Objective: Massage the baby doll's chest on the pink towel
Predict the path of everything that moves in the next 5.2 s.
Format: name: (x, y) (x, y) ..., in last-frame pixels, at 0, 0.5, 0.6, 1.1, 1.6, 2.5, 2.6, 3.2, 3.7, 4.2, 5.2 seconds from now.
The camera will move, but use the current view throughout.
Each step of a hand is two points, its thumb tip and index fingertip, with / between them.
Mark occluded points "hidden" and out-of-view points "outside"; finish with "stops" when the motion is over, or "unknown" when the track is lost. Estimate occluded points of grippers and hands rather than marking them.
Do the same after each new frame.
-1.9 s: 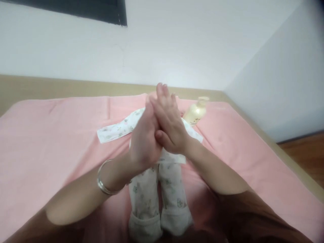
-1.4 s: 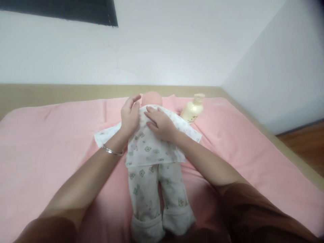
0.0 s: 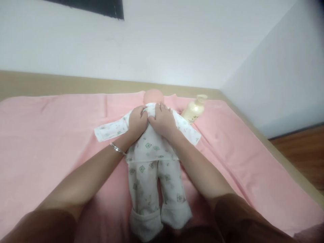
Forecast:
right hand: (152, 116)/(156, 105) (155, 117)/(154, 108) (155, 117)/(154, 107) (155, 117)/(154, 108) (156, 117)/(153, 110) (156, 117)/(153, 110) (157, 117)/(153, 110) (153, 123)/(147, 113) (150, 129)/(147, 116) (151, 130)/(147, 118) (154, 120)/(150, 109)

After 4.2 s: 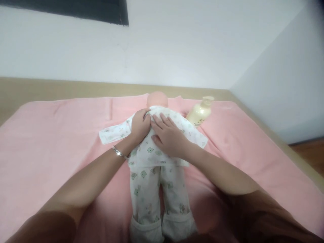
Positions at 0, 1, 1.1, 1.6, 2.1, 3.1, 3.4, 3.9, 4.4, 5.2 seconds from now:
left hand: (148, 115)/(152, 111) (147, 116)/(152, 113) (148, 116)/(152, 112) (147, 116)/(152, 113) (147, 115)/(152, 112) (147, 115)/(152, 112) (147, 115)/(151, 112) (146, 114)/(150, 111) (148, 115)/(152, 112) (154, 120)/(152, 115)
right hand: (153, 134)/(150, 120) (157, 123)/(153, 112) (157, 123)/(155, 112) (151, 132)/(150, 117) (158, 120)/(161, 108) (156, 122)/(151, 113) (158, 124)/(155, 114) (153, 126)/(147, 117) (159, 118)/(161, 108) (163, 115)/(164, 108)

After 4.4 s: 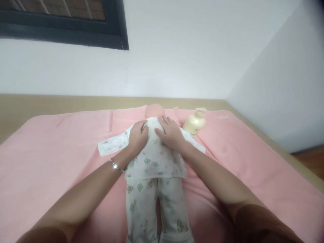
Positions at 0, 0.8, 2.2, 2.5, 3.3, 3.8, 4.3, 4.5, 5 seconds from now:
left hand: (146, 127)/(150, 123) (151, 131)/(150, 126) (151, 127)/(152, 127) (152, 130)/(153, 125) (152, 128)/(150, 121) (153, 131)/(153, 123) (153, 128)/(152, 125) (156, 133)/(154, 127) (150, 126)/(151, 125)
right hand: (157, 128)/(159, 119) (160, 126)/(161, 119) (157, 136)/(157, 126) (158, 131)/(159, 121) (158, 130)/(160, 121) (159, 130)/(161, 120) (159, 130)/(159, 121) (161, 126)/(162, 120) (155, 137)/(153, 127)

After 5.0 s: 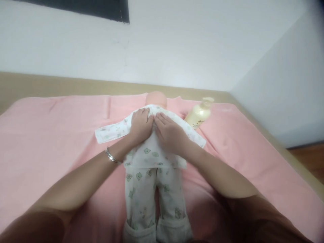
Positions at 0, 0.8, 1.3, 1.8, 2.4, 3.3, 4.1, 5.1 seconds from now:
left hand: (150, 115)/(151, 114) (156, 122)/(157, 114) (150, 115)/(152, 118) (153, 120)/(156, 121) (152, 117)/(154, 116) (154, 117)/(154, 119) (153, 117)/(154, 117) (154, 119)/(153, 117)
right hand: (156, 127)/(153, 117) (160, 118)/(162, 109) (159, 122)/(159, 116) (163, 115)/(162, 116) (159, 119)/(157, 117) (160, 119)/(159, 119) (158, 121)/(160, 117) (160, 118)/(159, 111)

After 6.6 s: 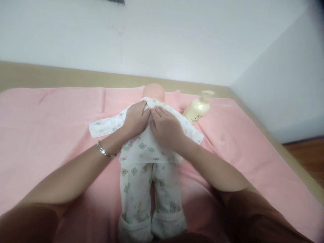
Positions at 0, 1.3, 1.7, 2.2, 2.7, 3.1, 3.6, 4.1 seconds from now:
left hand: (148, 108)/(149, 112) (149, 109)/(149, 105) (149, 109)/(150, 105) (149, 109)/(150, 105) (149, 109)/(150, 105) (149, 109)/(150, 104) (148, 109)/(148, 102) (174, 100)/(180, 94)
right hand: (152, 119)/(152, 109) (157, 110)/(157, 104) (159, 110)/(156, 105) (157, 114)/(152, 104) (156, 114)/(154, 101) (157, 113)/(152, 100) (179, 95)/(172, 81) (201, 77)/(197, 76)

